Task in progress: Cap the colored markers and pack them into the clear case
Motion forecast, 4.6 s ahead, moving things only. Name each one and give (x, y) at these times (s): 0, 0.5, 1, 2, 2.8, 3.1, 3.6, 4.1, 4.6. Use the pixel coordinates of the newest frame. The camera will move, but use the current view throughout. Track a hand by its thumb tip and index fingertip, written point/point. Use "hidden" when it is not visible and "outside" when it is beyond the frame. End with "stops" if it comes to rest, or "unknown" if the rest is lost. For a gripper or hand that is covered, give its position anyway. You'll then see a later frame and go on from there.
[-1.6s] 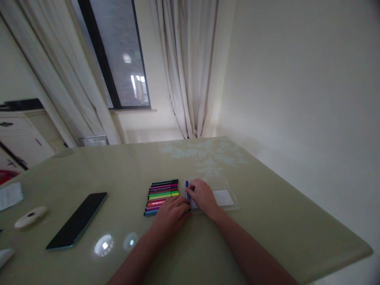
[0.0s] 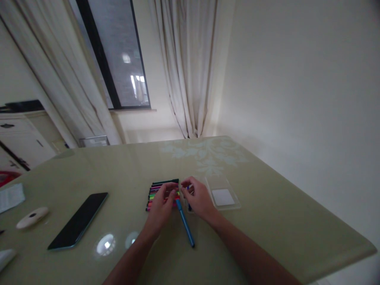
light blue marker: (186, 225) (192, 239) (184, 200) (192, 194) stops
pink marker: (149, 209) (149, 209) (149, 209) (149, 209) (149, 209) (149, 209) (168, 198) (186, 195) (196, 192)
left hand: (176, 187)/(176, 186) (185, 228)/(193, 224) (177, 196)/(183, 192) (188, 212)/(194, 204) (189, 212)/(196, 206) (176, 197)/(179, 198) (175, 191)/(174, 195) (179, 189)/(180, 187) (191, 212)/(200, 204)
right hand: (181, 188)/(181, 186) (191, 180)/(189, 179) (181, 196)/(181, 191) (191, 192)/(193, 187) (191, 192)/(193, 193) (193, 189)/(193, 191) (190, 183)/(191, 187) (182, 192)/(184, 189) (193, 189)/(196, 186)

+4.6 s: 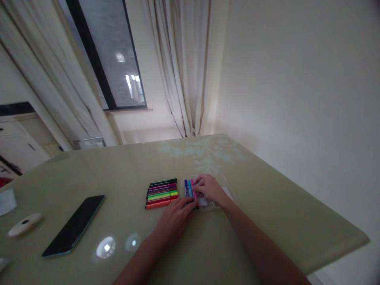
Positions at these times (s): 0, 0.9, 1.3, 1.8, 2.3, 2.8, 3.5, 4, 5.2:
orange marker: (159, 204) (167, 200) (182, 200) (184, 199) (186, 200) (201, 186) (197, 194) stops
red marker: (161, 200) (161, 200) (161, 200) (161, 200) (161, 200) (161, 200) (161, 200) (168, 199) (201, 186)
left hand: (191, 211)/(199, 202) (173, 199)/(172, 201) (178, 189)/(177, 188) (180, 189)/(179, 185) (181, 190)/(182, 185) (193, 211)/(197, 199) (190, 213)/(202, 205) (170, 199)/(171, 200) (192, 208)/(196, 196)
right hand: (192, 188)/(195, 185) (192, 180)/(193, 185) (178, 194)/(180, 193) (178, 193)/(180, 192) (179, 196)/(181, 191) (195, 177)/(200, 177) (198, 190)/(198, 191) (198, 181)/(199, 186) (197, 182)/(200, 180)

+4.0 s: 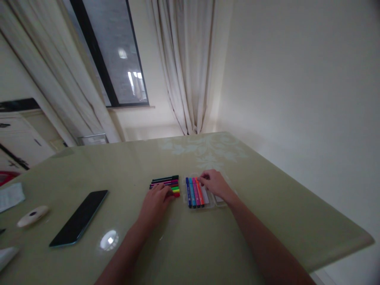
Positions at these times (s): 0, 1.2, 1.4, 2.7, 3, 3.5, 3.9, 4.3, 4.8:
red marker: (169, 196) (203, 183) (204, 188) stops
yellow marker: (176, 191) (176, 191) (176, 191) (171, 187) (184, 194) (206, 186) (206, 190) (193, 185) (193, 185)
bright green marker: (175, 188) (175, 188) (175, 188) (175, 188) (175, 188) (175, 188) (175, 188) (175, 188) (165, 193)
left hand: (172, 195)/(172, 196) (193, 204)/(197, 193) (199, 215)/(207, 199) (177, 186)/(176, 186) (180, 185)/(178, 185) (202, 217)/(210, 199) (206, 221)/(211, 203) (177, 192)/(181, 189) (165, 192)/(165, 192)
right hand: (200, 179)/(200, 184) (199, 179)/(202, 177) (201, 184)/(203, 181) (191, 177)/(193, 183) (180, 196)/(182, 192) (201, 182)/(205, 185) (204, 187)/(209, 187) (206, 185)/(209, 187) (203, 183)/(204, 186)

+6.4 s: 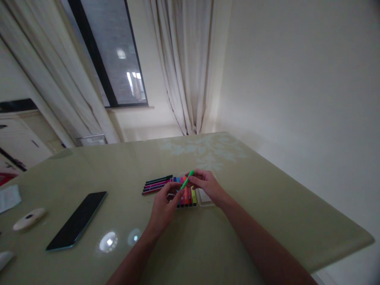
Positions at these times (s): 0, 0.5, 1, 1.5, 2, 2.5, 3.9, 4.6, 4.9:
bright green marker: (186, 183) (205, 184) (201, 188) (200, 189) (200, 191) stops
brown marker: (154, 191) (154, 191) (154, 191) (154, 191) (154, 191) (161, 190) (207, 184) (202, 191) (202, 193)
left hand: (183, 189)/(182, 186) (196, 210)/(202, 196) (197, 214)/(204, 201) (196, 214)/(204, 199) (195, 208)/(200, 199) (158, 192)/(159, 191) (196, 209)/(200, 196) (196, 214)/(204, 198) (197, 211)/(203, 196)
right hand: (187, 178)/(185, 178) (201, 174)/(201, 175) (198, 184)/(199, 179) (198, 187)/(200, 186) (201, 190)/(203, 191) (201, 179)/(202, 183) (205, 174)/(202, 176) (201, 183)/(203, 184) (201, 183)/(204, 185)

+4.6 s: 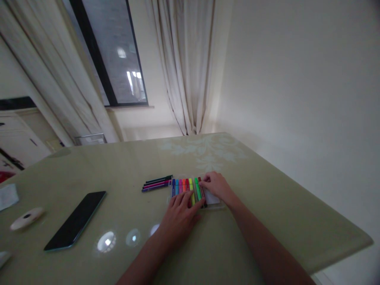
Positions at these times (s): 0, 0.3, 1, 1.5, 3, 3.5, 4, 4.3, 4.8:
purple marker: (156, 188) (156, 188) (158, 188) (207, 180) (207, 196) stops
magenta marker: (157, 184) (157, 184) (157, 184) (157, 184) (158, 188) (186, 183) (210, 180) (208, 192) (209, 194)
left hand: (195, 214)/(204, 199) (197, 211)/(202, 196) (163, 185)/(164, 185) (197, 212)/(201, 195) (153, 188)/(153, 189) (184, 190)/(187, 185) (196, 211)/(202, 197) (194, 210)/(200, 199) (192, 204)/(197, 195)
right hand: (200, 183)/(203, 185) (201, 184)/(204, 185) (191, 179)/(192, 182) (205, 170)/(204, 173) (205, 176)/(206, 180) (186, 182)/(185, 183) (207, 169)/(207, 173) (205, 184)/(205, 183) (206, 185)/(210, 187)

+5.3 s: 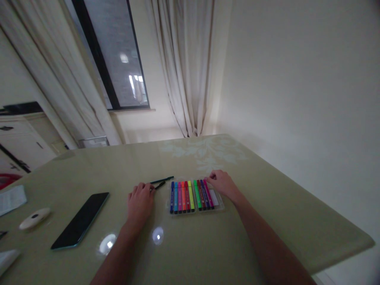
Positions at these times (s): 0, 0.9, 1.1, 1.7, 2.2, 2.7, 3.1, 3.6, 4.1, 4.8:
black marker: (158, 187) (182, 187) (182, 187) (212, 192) (213, 193) (210, 193) (214, 196) stops
dark green marker: (161, 180) (161, 180) (161, 180) (161, 180) (161, 180) (161, 180) (162, 180) (186, 184) (216, 185) (212, 190)
left hand: (152, 189)/(152, 189) (182, 190)/(182, 188) (183, 191)/(182, 187) (210, 227)/(215, 204) (210, 225)/(213, 204) (210, 229)/(214, 206) (158, 187)/(160, 178) (179, 189)/(182, 187) (192, 209)/(193, 192) (187, 200)/(187, 188)
right hand: (207, 178)/(210, 181) (190, 181)/(186, 179) (189, 181)/(186, 180) (207, 184)/(209, 186) (210, 185)/(214, 186) (209, 191)/(222, 192) (207, 183)/(218, 188) (189, 178)/(190, 182) (210, 177)/(211, 180) (210, 181)/(217, 188)

